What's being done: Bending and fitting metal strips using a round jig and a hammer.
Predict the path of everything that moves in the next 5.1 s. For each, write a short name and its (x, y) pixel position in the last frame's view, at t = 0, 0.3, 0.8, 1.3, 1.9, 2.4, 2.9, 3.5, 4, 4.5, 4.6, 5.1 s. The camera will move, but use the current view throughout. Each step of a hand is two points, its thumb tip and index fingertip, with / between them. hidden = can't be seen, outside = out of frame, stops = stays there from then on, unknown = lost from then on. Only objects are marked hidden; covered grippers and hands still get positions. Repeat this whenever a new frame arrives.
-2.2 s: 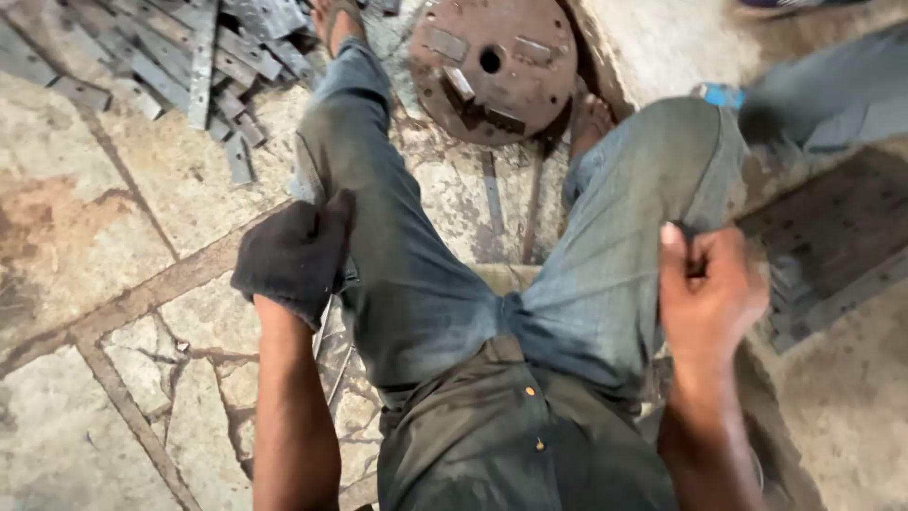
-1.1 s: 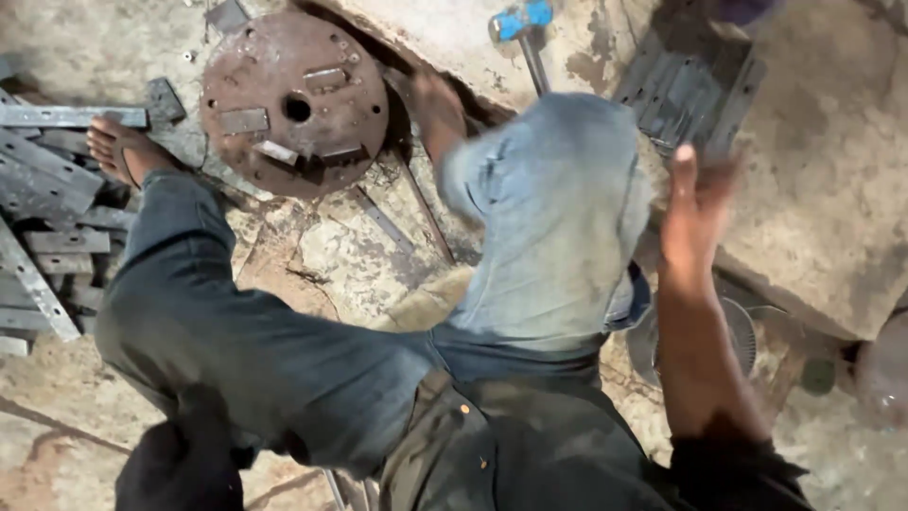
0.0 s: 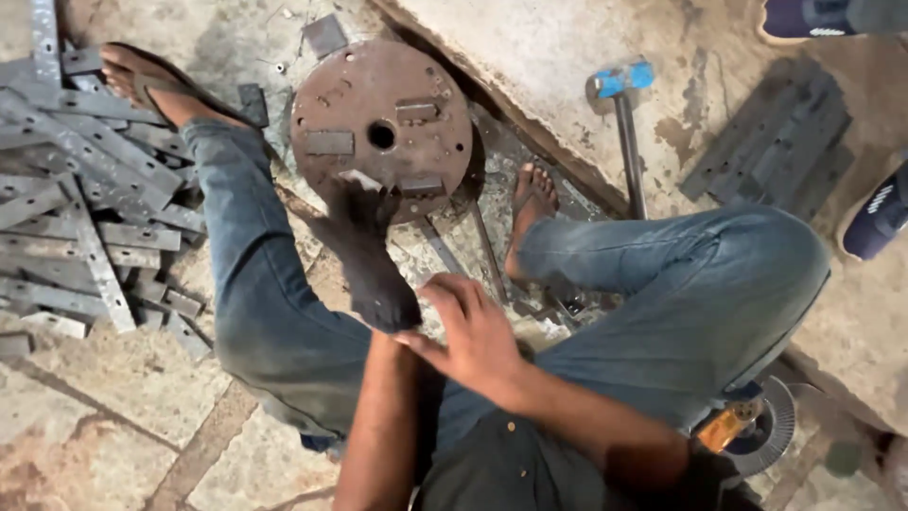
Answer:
rusty square metal bar: (487, 248) (487, 248) (487, 248) (487, 248) (487, 248) (487, 248) (474, 248) (488, 236) (496, 152) (423, 183) (428, 180) (439, 180)
flat grey metal strip with holes: hidden hidden hidden hidden hidden hidden hidden (715, 136) (610, 142) (435, 151) stops
left hand: (361, 232)/(360, 211) (359, 216)/(357, 196) (413, 195)/(368, 192) (295, 222)/(327, 159) (265, 219)/(285, 167) (445, 201)/(443, 218) (481, 223)/(456, 224) (486, 242)/(474, 245) (492, 188)/(482, 186) (416, 192)/(408, 154) (416, 187)/(414, 158) (423, 174)/(430, 163)
right hand: (397, 348)/(423, 298) (421, 328)/(412, 291) (423, 302)/(422, 277) (419, 284)/(416, 250) (405, 299)/(397, 269) (695, 185)/(700, 172) (694, 179)/(736, 183) (703, 170)/(723, 160) (635, 108)/(661, 82) (453, 218)/(461, 208) (453, 218)/(461, 208) (452, 210)/(458, 200)

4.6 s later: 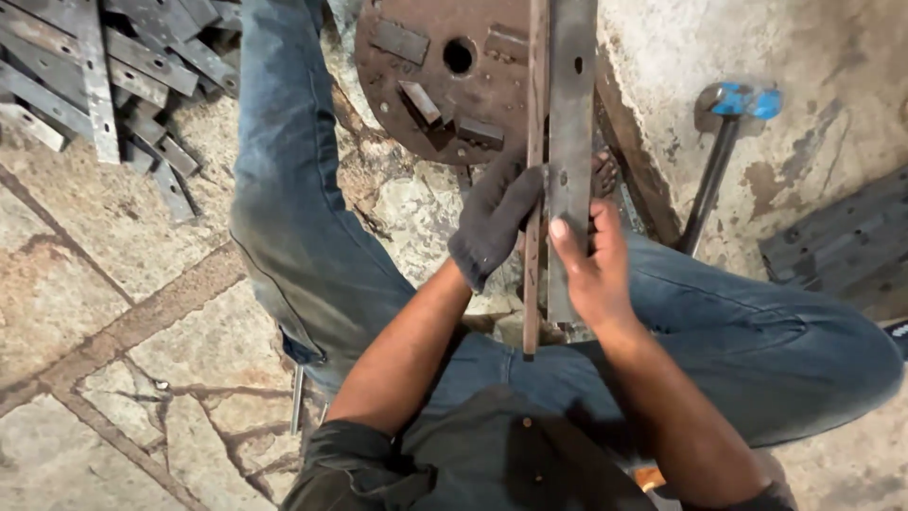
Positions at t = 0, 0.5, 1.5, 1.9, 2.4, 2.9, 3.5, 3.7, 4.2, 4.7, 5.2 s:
rusty square metal bar: (536, 159) (543, 154) (542, 170) (538, 166) (554, 167) (553, 169) (555, 171) (556, 168) (557, 152) (550, 160) (551, 162)
flat grey metal strip with holes: (570, 142) (572, 137) (571, 154) (570, 160) (563, 160) stops
left hand: (534, 178)/(541, 138) (542, 160)/(549, 144) (540, 162)/(543, 138) (531, 157)/(532, 130) (547, 164)/(542, 124) (549, 166)/(544, 127) (549, 165)/(544, 131) (551, 164)/(548, 129) (550, 153)/(547, 123) (541, 159)/(545, 129) (542, 163)/(538, 127)
right hand: (556, 224)/(565, 214) (556, 213)/(565, 201) (549, 217)/(567, 204) (554, 220)/(554, 197) (547, 221)/(540, 202) (572, 220)/(537, 217) (569, 221)/(539, 201) (572, 219)/(541, 205) (574, 217)/(541, 221) (569, 214)/(537, 227) (569, 215)/(535, 213)

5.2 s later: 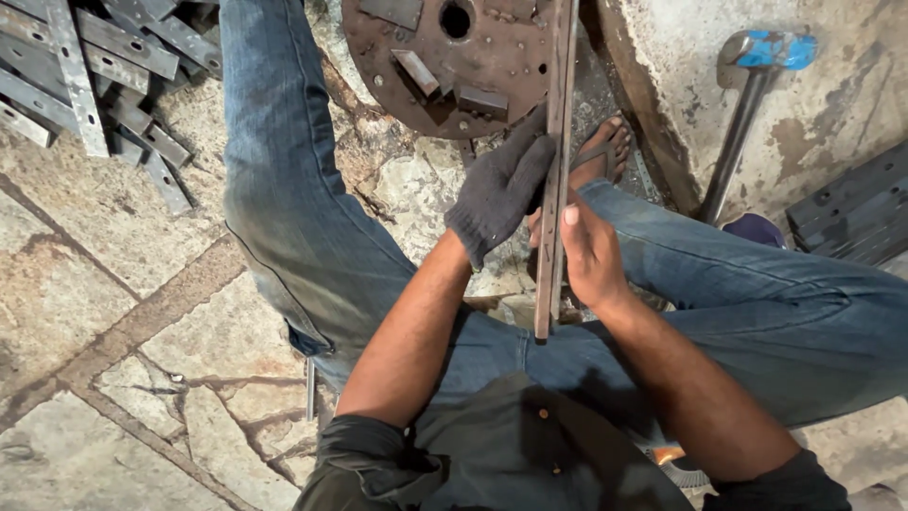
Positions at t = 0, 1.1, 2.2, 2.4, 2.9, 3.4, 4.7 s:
rusty square metal bar: (553, 146) (530, 145) (498, 117) (525, 159) (568, 105) stops
flat grey metal strip with holes: (566, 145) (586, 139) (664, 34) (676, 30) (671, 12) (659, 25) (642, 37)
blue-headed hammer with steel handle: (739, 125) (739, 125) (739, 125) (739, 125) (739, 125) (731, 155) (690, 53)
left hand: (544, 151)/(538, 109) (538, 131)/(521, 93) (505, 153)/(482, 119) (523, 174)/(513, 151) (564, 134)/(558, 130) (626, 68)/(608, 90) (608, 99)/(591, 123)
right hand: (573, 209)/(537, 203) (588, 202)/(599, 176) (650, 87)/(661, 75) (653, 85)/(665, 69) (645, 67)/(656, 51) (715, 157)/(740, 153) (674, 54)/(689, 69)

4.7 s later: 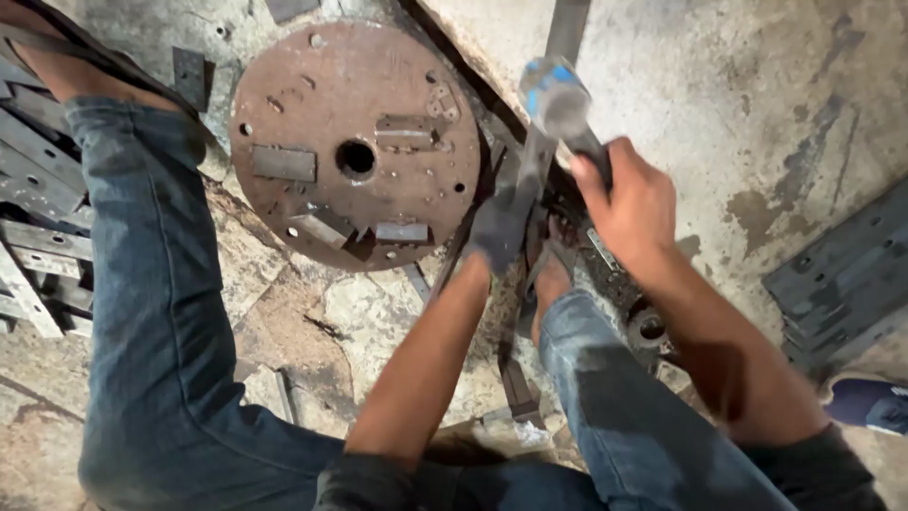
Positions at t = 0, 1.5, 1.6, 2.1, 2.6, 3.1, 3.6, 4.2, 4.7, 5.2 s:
flat grey metal strip with holes: (545, 131) (569, 117) (573, 111) (570, 110) (592, 57) (592, 57) (592, 57) (592, 57) (592, 57) (613, 71)
blue-headed hammer with steel handle: (596, 159) (664, 230) (661, 222) (629, 217) (698, 185) (736, 267) (569, 251) (654, 236) (651, 207) (655, 241)
left hand: (534, 184)/(530, 197) (559, 154)/(546, 153) (562, 147)/(548, 156) (577, 155)/(532, 148) (522, 263)/(489, 230) (488, 354)/(469, 314) (491, 329)/(472, 292) (542, 280)/(518, 264) (525, 290)/(511, 273) (593, 119)/(565, 120)
right hand: (579, 160)/(605, 162) (641, 265)/(637, 274) (632, 259)/(633, 267) (611, 247)/(632, 252) (678, 205)/(692, 202) (691, 286)/(723, 246) (553, 284)/(589, 261) (633, 237)/(636, 249) (622, 209)/(619, 232) (627, 253)/(642, 254)

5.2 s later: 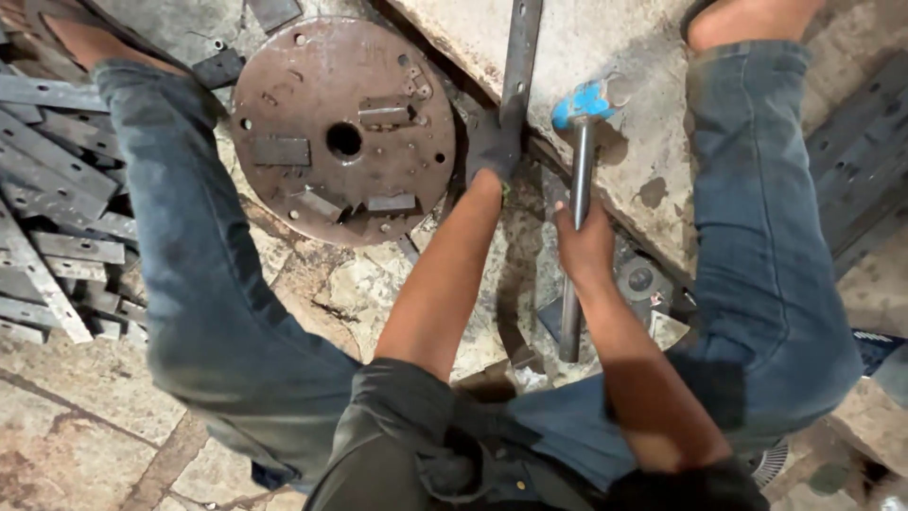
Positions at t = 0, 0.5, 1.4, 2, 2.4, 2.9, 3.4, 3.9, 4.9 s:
rusty square metal bar: (448, 210) (448, 210) (448, 210) (448, 210) (448, 210) (448, 210) (448, 210) (448, 210) (494, 199)
flat grey metal strip with holes: (521, 60) (513, 60) (489, 96) (504, 41) (520, 8) (498, 90) (484, 168) (500, 172) (555, 193)
blue-headed hammer with steel handle: (580, 192) (554, 78) (504, 74) (502, 110) (509, 108) (499, 70) (587, 121) (601, 132) (601, 132)
left hand: (516, 103)/(500, 115) (503, 130)/(498, 148) (485, 186)/(481, 205) (497, 136)/(489, 154) (505, 100)/(494, 125) (493, 174)/(488, 195) (489, 248)/(484, 265) (509, 258)/(511, 271) (501, 196)/(494, 186)
right hand: (560, 205)/(575, 209) (560, 157)/(572, 160) (535, 128)/(555, 131) (524, 158)/(547, 164) (530, 161)/(550, 168) (537, 114)/(561, 120) (591, 132)/(619, 136) (507, 156)/(517, 149) (552, 196)/(560, 190)

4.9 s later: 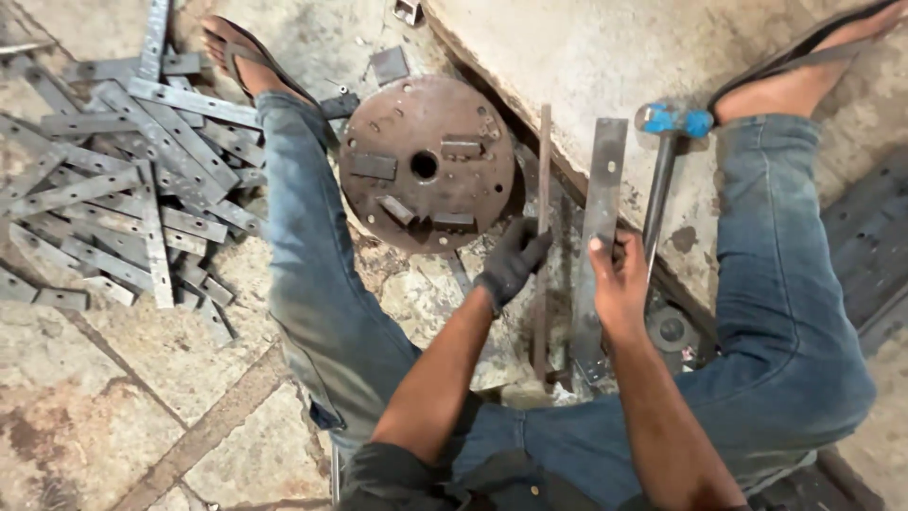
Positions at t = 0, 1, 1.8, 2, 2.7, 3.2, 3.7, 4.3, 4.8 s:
rusty square metal bar: (542, 244) (536, 228) (521, 227) (520, 228) (532, 237) (533, 236) (534, 237) (538, 234) (542, 235)
flat grey metal strip with holes: (599, 234) (558, 229) (590, 213) (565, 229) (553, 229) stops
left hand: (549, 241)/(543, 234) (534, 228)/(541, 212) (522, 219)/(524, 200) (521, 219)/(525, 200) (531, 228)/(533, 210) (532, 227)/(534, 209) (534, 227)/(531, 206) (539, 229)/(538, 206) (543, 227)/(541, 206)
right hand: (595, 243)/(602, 240) (554, 241)/(562, 241) (599, 229)/(575, 229) (569, 239)/(565, 238) (549, 243)/(556, 240) (553, 241)/(551, 235) (569, 239)/(563, 226) (558, 240)/(554, 225) (561, 241)/(557, 227)

